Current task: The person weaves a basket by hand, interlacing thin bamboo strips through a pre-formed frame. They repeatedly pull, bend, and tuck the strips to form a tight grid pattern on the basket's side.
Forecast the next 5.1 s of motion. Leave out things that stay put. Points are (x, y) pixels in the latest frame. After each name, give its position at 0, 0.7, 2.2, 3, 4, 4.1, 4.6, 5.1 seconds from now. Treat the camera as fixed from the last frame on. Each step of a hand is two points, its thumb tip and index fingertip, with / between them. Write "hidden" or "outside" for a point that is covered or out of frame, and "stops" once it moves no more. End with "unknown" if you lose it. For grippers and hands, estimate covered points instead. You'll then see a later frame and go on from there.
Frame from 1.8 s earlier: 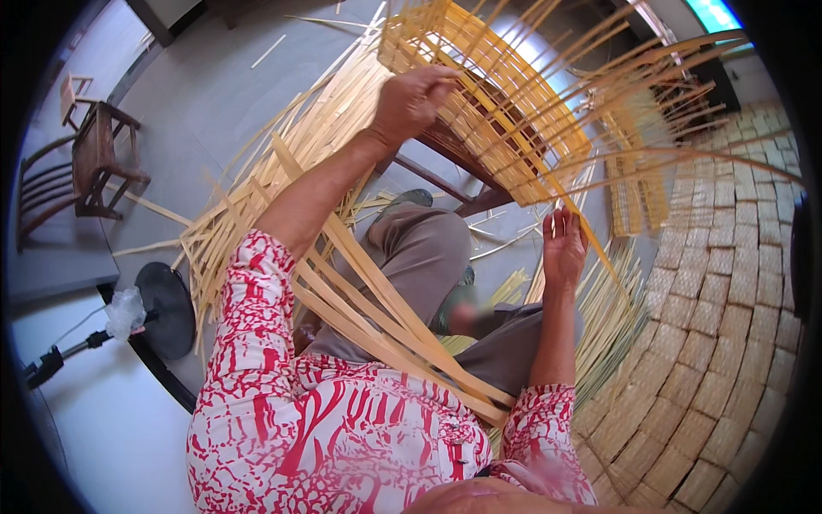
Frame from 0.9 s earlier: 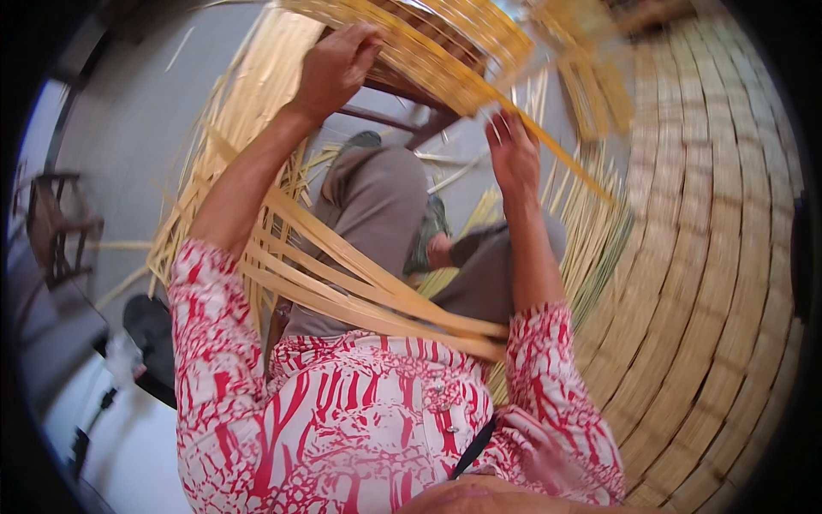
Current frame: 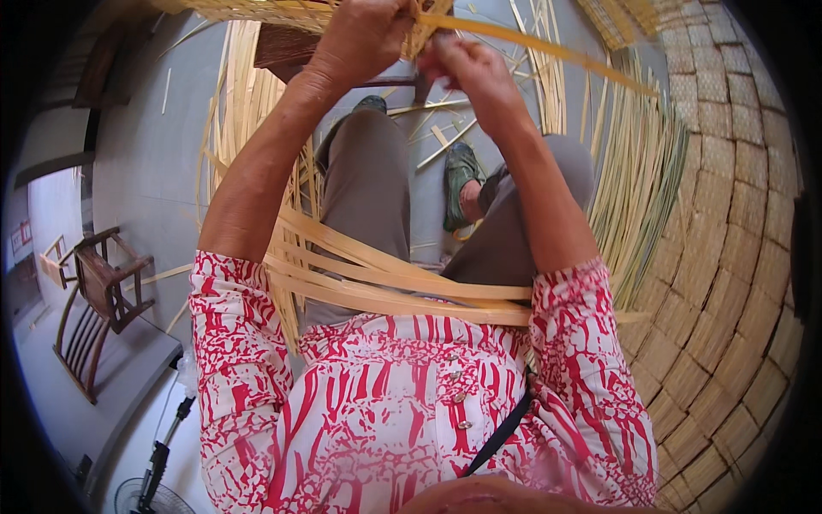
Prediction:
partly woven yellow bamboo basket: (302, 10) outside outside outside outside outside stops
long yellow bamboo weaving strip: (514, 37) (558, 51) (463, 6) (523, 158) (534, 134) (537, 131) (580, 77) outside
left hand: (412, 13)/(402, 16) (415, 79)/(430, 67) (347, 49)/(343, 46) (355, 44)/(342, 39) (363, 43)/(348, 40) (362, 42)/(347, 39) (354, 27)/(349, 24) (353, 23)/(345, 25)
right hand: (431, 53)/(425, 59) (439, 72)/(456, 59) (421, 29)/(405, 21) (342, 34)/(359, 40) outside outside outside outside

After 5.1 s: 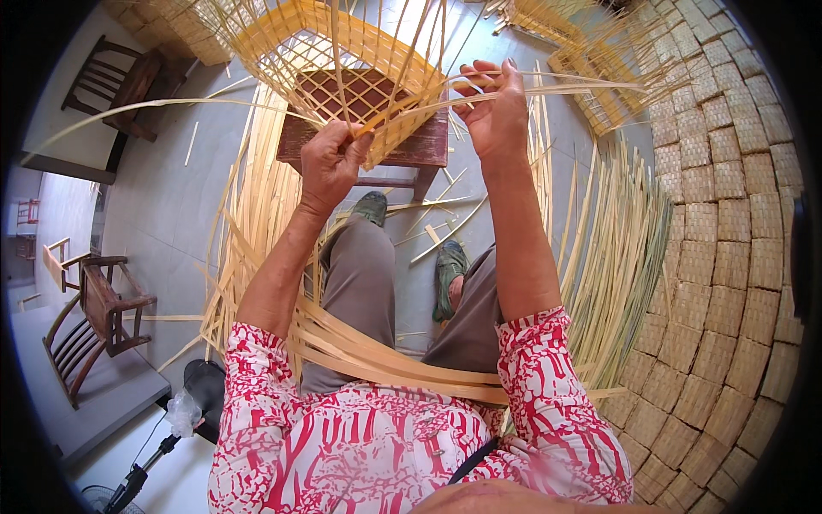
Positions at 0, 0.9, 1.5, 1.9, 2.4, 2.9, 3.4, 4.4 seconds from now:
partly woven yellow bamboo basket: (347, 77) (332, 71) (333, 73) (337, 75) (344, 87) (335, 96) (336, 100) (358, 124)
long yellow bamboo weaving strip: (501, 93) (515, 102) (529, 78) (544, 30) (478, 90) (460, 89) (458, 101) (476, 117)
left hand: (370, 135)/(364, 135) (364, 128)/(358, 140) (362, 127)/(356, 140) (358, 140)/(358, 148) (359, 150)/(350, 148) (332, 157)/(323, 131) (351, 142)/(360, 115) (341, 140)/(361, 127)
right hand: (511, 62)/(479, 65) (520, 80)/(486, 81) (536, 73)/(462, 69) (538, 74)/(482, 44) (463, 109)/(466, 41) (392, 129)/(403, 104) (375, 143)/(379, 136) (362, 122)/(366, 124)

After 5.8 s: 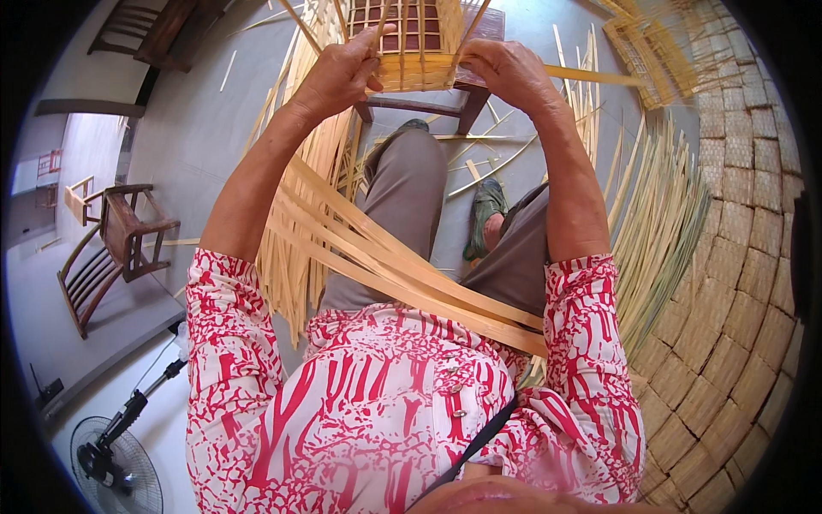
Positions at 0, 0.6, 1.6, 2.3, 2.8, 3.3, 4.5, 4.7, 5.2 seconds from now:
partly woven yellow bamboo basket: (408, 36) (399, 36) (400, 30) (413, 34) (414, 47) (408, 58) (392, 88) stops
long yellow bamboo weaving strip: (552, 71) (568, 83) (534, 66) (541, 79) (539, 77) (541, 78) (614, 99) stops
thin pale bamboo strip: hidden (407, 108) (295, 127) (261, 37) (256, 20) (345, 35) hidden hidden hidden
left hand: (376, 62)/(392, 26) (331, 76)/(351, 56) (373, 139)/(374, 131) (394, 54)/(393, 49) (386, 62)/(389, 55) (392, 66)/(394, 59) (403, 45)/(392, 50) (403, 53)/(394, 57) (404, 39)/(394, 49)
right hand: (467, 60)/(467, 56) (474, 63)/(468, 61) (426, 78)/(419, 54) (415, 72)/(416, 67) (421, 78)/(418, 71) (414, 81)/(410, 71) (417, 75)/(418, 63) (417, 79)/(417, 66) (403, 74)/(415, 58)

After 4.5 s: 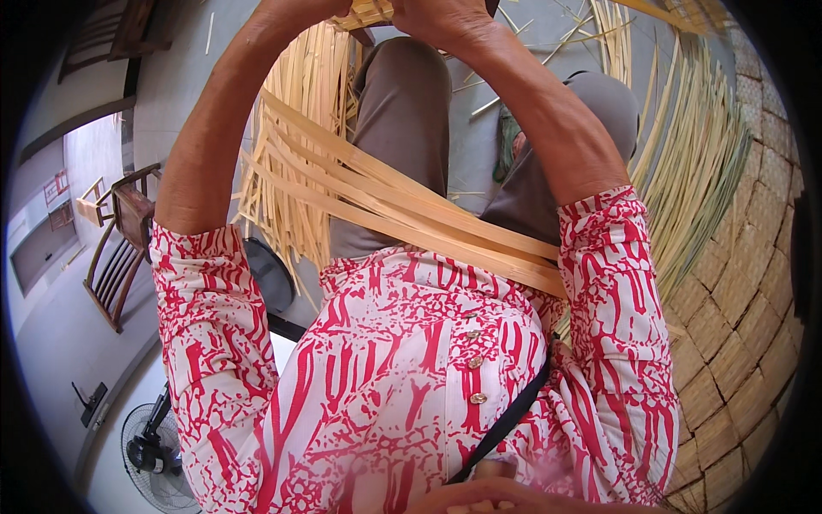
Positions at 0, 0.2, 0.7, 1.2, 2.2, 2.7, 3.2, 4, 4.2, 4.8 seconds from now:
partly woven yellow bamboo basket: (370, 10) (372, 9) (366, 9) (361, 13) hidden hidden outside outside outside outside
long yellow bamboo weaving strip: (649, 9) (645, 3) (650, 2) outside outside outside outside outside outside outside
left hand: outside outside outside outside outside outside outside outside outside (325, 15)/outside

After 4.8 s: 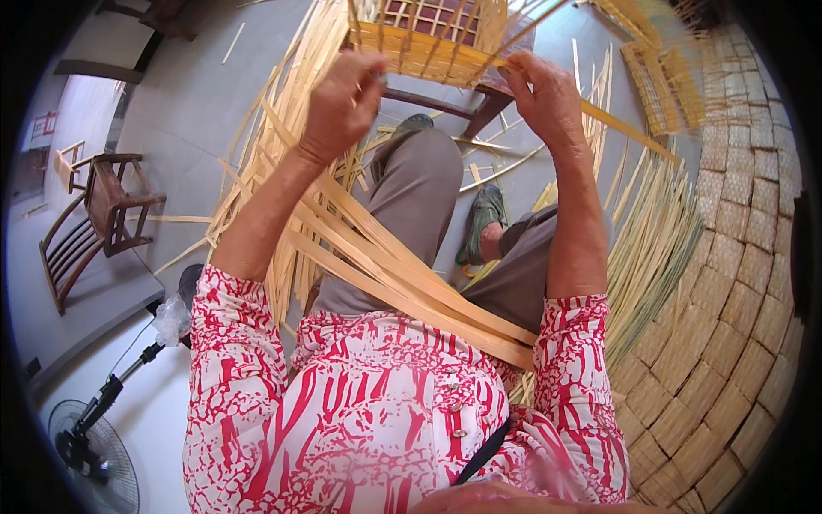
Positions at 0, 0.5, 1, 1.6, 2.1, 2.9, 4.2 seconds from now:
partly woven yellow bamboo basket: (430, 32) (438, 13) (425, 12) outside (423, 14) (410, 38) outside
long yellow bamboo weaving strip: (593, 113) (596, 128) (592, 117) (588, 118) (579, 82) (565, 85) (533, 18)
left hand: (380, 81)/(386, 62) (423, 114)/(430, 108) (456, 67)/(469, 48) (477, 51)/(469, 48) (460, 61)/(452, 57) (420, 96)/(430, 87) (400, 47)/(398, 38)
right hand: (507, 70)/(511, 63) (511, 65)/(508, 57) (510, 58)/(499, 48) (489, 61)/(486, 59) (478, 70)/(478, 68) (442, 82)/(472, 81) (452, 36)/(457, 25)

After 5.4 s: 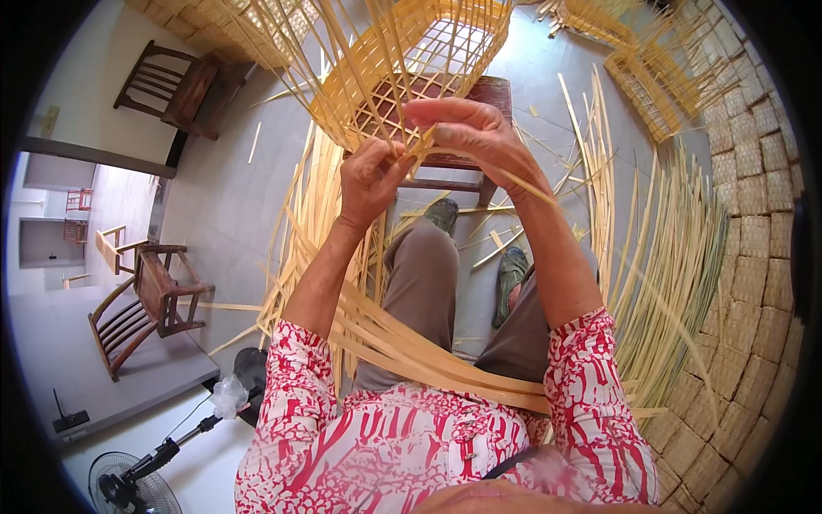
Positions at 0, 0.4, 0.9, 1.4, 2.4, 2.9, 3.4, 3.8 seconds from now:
partly woven yellow bamboo basket: (408, 67) (408, 71) (407, 82) (414, 97) (415, 110) (409, 105) (416, 95) (416, 104)
long yellow bamboo weaving strip: (546, 199) (516, 237) (517, 128) (536, 132) (489, 105) (493, 103) (491, 87) (469, 114)
left hand: (412, 159)/(404, 152) (408, 156)/(403, 148) (400, 146)/(393, 144) (406, 152)/(395, 146) (358, 163)/(310, 136) (351, 135)/(306, 119) (349, 119)/(313, 108) (321, 150)/(297, 135)
right hand: (437, 121)/(420, 111) (455, 107)/(442, 113) (498, 99)/(476, 104) (495, 95)/(469, 111) (483, 96)/(482, 102) (491, 95)/(489, 96) (504, 76)/(496, 80) (469, 98)/(470, 105)

